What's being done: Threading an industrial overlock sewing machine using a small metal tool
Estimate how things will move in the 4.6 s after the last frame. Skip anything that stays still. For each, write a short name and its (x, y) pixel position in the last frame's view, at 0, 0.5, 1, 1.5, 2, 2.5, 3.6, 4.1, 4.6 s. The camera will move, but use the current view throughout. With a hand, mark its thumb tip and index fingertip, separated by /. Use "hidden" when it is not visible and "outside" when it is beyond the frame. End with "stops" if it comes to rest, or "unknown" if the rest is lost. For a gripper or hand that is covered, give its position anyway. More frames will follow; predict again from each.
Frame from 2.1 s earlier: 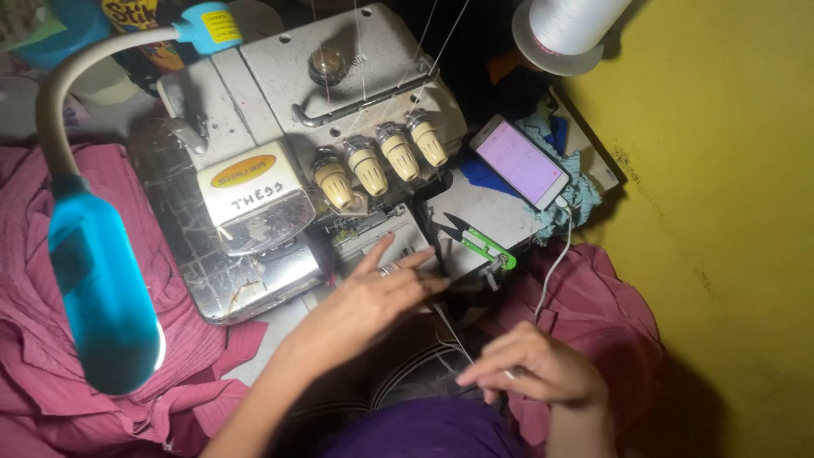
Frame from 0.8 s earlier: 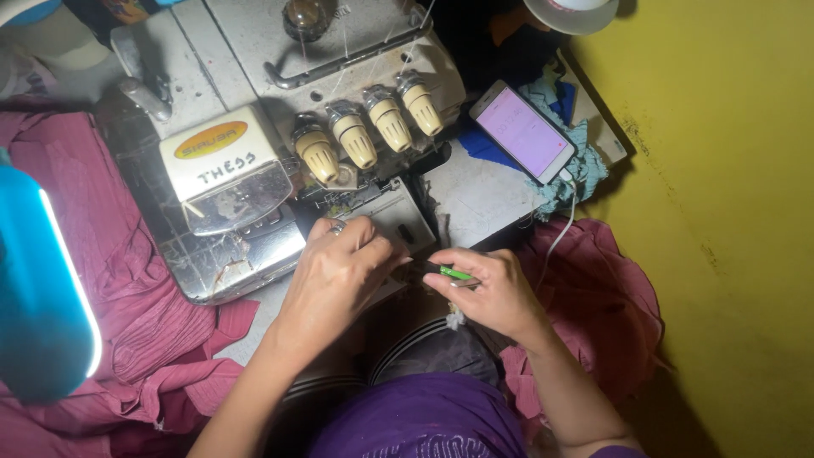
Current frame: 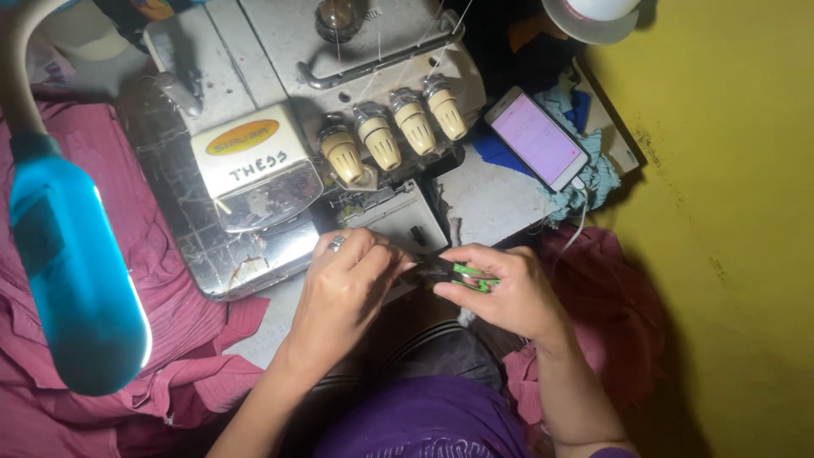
green and black thread snips: (466, 276) (489, 202) (481, 194) stops
long metal tweezers: hidden hidden (444, 260) (445, 233) (443, 232) (441, 230) (502, 238) (497, 238) (496, 243)
white thread end: (415, 265) (411, 259) (408, 253) (404, 247) (415, 234) (408, 230) (421, 225) (414, 217) (416, 217)
left hand: (407, 261)/(395, 267) (431, 290)/(435, 294) (432, 314)/(414, 249) (410, 273)/(415, 272) (390, 245)/(392, 237) (375, 251)/(396, 209) (401, 222)/(407, 223) (406, 221)/(411, 223) (409, 223)/(414, 223)
right hand: (443, 289)/(443, 264) (499, 204)/(491, 183) (415, 271)/(414, 276) (416, 235)/(421, 248) (431, 223)/(427, 259) (413, 235)/(420, 255) (487, 244)/(487, 236) (455, 233)/(475, 227) (452, 231)/(466, 232)

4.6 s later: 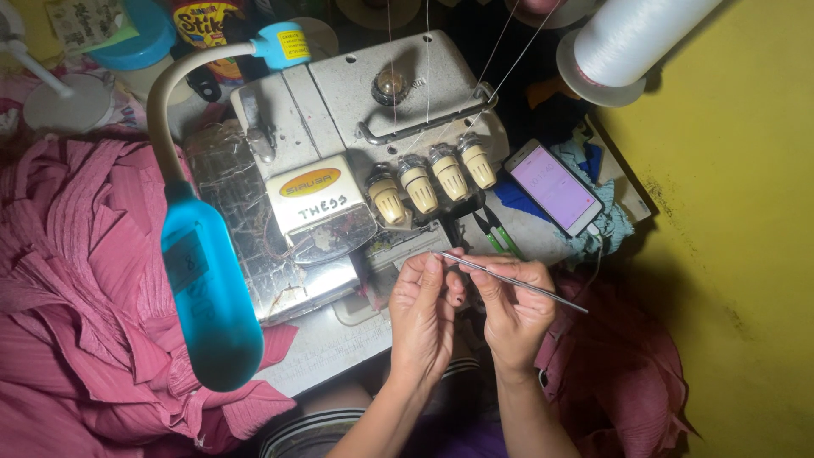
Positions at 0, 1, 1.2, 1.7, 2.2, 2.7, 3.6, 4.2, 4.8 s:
long metal tweezers: (518, 282) (462, 285) (461, 285) (461, 285) (460, 284) (458, 284) (457, 284) (454, 286) (450, 282)
left hand: (434, 261)/(439, 261) (326, 352)/(337, 334) (328, 350)/(339, 334) (325, 355)/(339, 334) stops
right hand: (477, 270)/(490, 272) (433, 250)/(439, 258) (430, 253)/(438, 259) (434, 251)/(441, 260) (433, 247)/(439, 259) (434, 251)/(442, 261) (430, 250)/(436, 259) (431, 259)/(429, 261) (423, 275)/(421, 264)

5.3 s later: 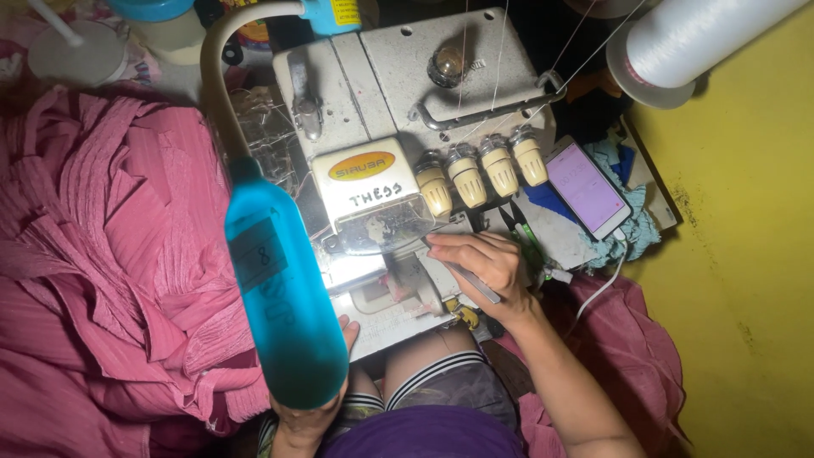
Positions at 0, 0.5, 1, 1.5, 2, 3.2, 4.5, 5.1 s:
right hand: (434, 249)/(431, 256) (427, 249)/(426, 256) (427, 245)/(429, 252) (430, 245)/(434, 250) (422, 250)/(427, 255) (418, 249)/(420, 257) (412, 252)/(412, 258) (410, 255)/(417, 260)

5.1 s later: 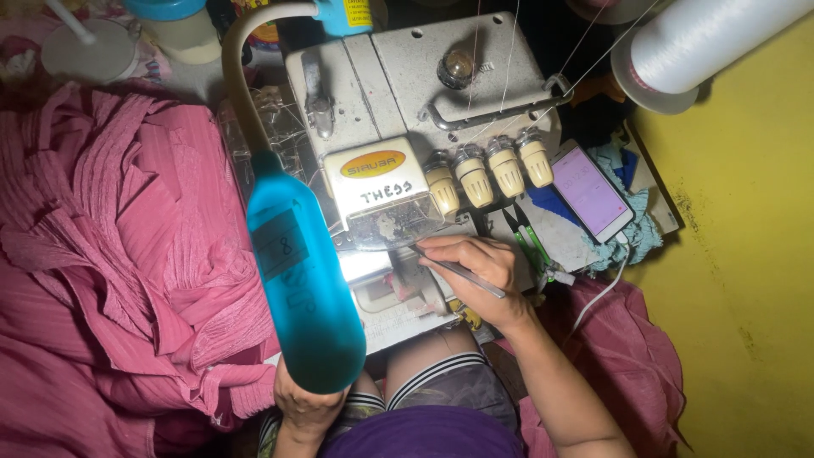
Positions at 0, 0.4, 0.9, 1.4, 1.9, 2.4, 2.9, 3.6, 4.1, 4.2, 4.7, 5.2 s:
long metal tweezers: (460, 271) (453, 269) (481, 298) (475, 278) (457, 260) (488, 267) (466, 271) (436, 277) (404, 345) (398, 360) (391, 317) (385, 282)
white thread end: hidden hidden (407, 305) (399, 305) (402, 311) (430, 335) (465, 364) (473, 345) (472, 356) (472, 358) (471, 368) (475, 369)
narrow pink fabric scrap: hidden hidden hidden (394, 281) (394, 281) (394, 281) (394, 281) (396, 274) (390, 289) (389, 305) (400, 286) (397, 298)
left hand: (351, 333)/(355, 317) (353, 333)/(355, 316) (394, 324)/(387, 293) (385, 315)/(391, 307) (388, 322)/(395, 312) (413, 289)/(411, 261) (457, 346)/(465, 334) (460, 344)/(462, 340) (438, 347)/(438, 352) (438, 351)/(430, 359) (453, 365)/(464, 355) (455, 364)/(466, 354)
right hand: (418, 253)/(425, 259) (414, 251)/(419, 257) (455, 306)/(467, 303) (440, 280)/(451, 271) (420, 259)/(430, 252) (465, 275)/(475, 273) (471, 274)/(453, 289) (433, 276)/(420, 259) (409, 296)/(393, 305) (411, 320)/(405, 338) (429, 289)/(402, 289) (396, 286)/(393, 255)

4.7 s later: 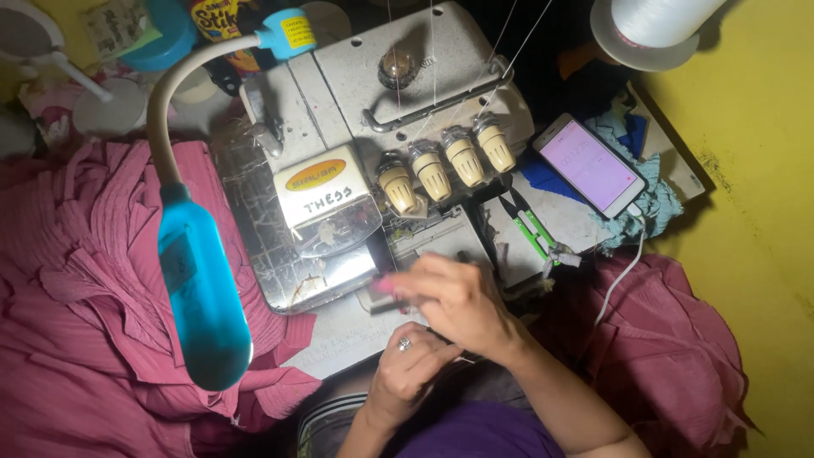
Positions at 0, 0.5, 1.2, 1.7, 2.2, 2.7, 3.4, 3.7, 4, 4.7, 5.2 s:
long metal tweezers: (385, 316) (381, 282) (488, 282) (467, 311) (420, 346) (425, 336) (488, 277) (480, 294) (422, 299) (426, 298) (439, 296)
white thread end: (466, 360) (466, 360) (468, 379) hidden hidden hidden (457, 387) (454, 380) (462, 382) (465, 383) (488, 394)
narrow pink fabric scrap: (385, 285) (394, 296) (413, 285) (400, 293) (425, 275) (422, 276) (423, 276) (399, 283) (376, 290) stops
left hand: (446, 358)/(458, 347) (446, 357)/(457, 346) (455, 373)/(462, 363) (459, 364)/(474, 356) (449, 364)/(453, 366) (443, 365)/(449, 369) (438, 380)/(457, 370) (440, 376)/(453, 366) (447, 378)/(462, 368) (446, 378)/(465, 368) (477, 387)/(490, 374)
right hand: (414, 285)/(384, 288) (392, 286)/(387, 256) (461, 272)/(442, 296) (427, 303)/(426, 298) (392, 329)/(384, 322) (392, 317)/(389, 315) (463, 280)/(472, 278) (445, 295)/(462, 293) (392, 303)/(401, 296) (392, 287)/(395, 281) (408, 305)/(402, 303)

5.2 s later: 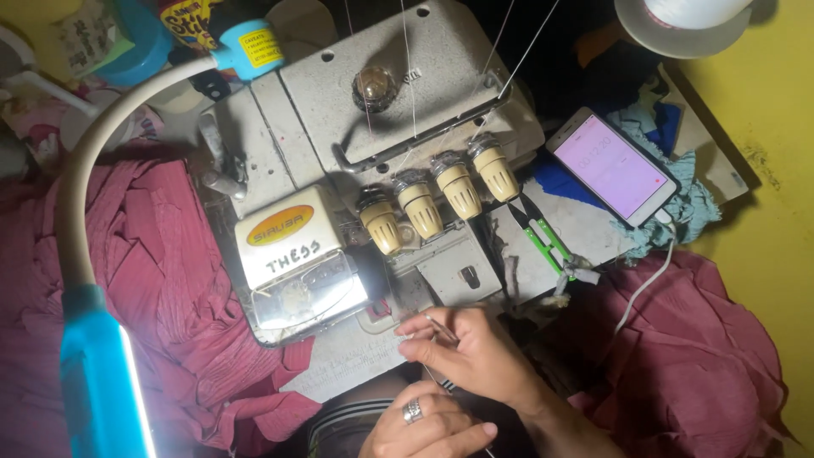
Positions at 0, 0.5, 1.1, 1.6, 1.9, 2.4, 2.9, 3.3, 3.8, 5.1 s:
long metal tweezers: (439, 328) (542, 360) (426, 311) (456, 290) (444, 292) (445, 290) (420, 312) (416, 314) (409, 311) (549, 403)
white thread end: (488, 452) (444, 407) (401, 394) (393, 385) (397, 382) (398, 381) (407, 375) (413, 377) (408, 376) (438, 413)
left hand: (477, 443)/(492, 429) (423, 399)/(429, 387) (389, 381)/(393, 374) (390, 380)/(394, 369) (394, 377)/(395, 366) (389, 376)/(394, 366) (394, 369)/(402, 360) (398, 369)/(403, 361) (397, 372)/(402, 362) (415, 421)/(419, 417)
right hand: (404, 340)/(398, 336) (497, 370)/(456, 361) (399, 287)/(394, 283) (451, 288)/(445, 279) (420, 276)/(412, 268) (421, 283)/(417, 275) (393, 287)/(387, 283) (387, 287)/(384, 284) (383, 283)/(375, 283) (470, 404)/(458, 411)

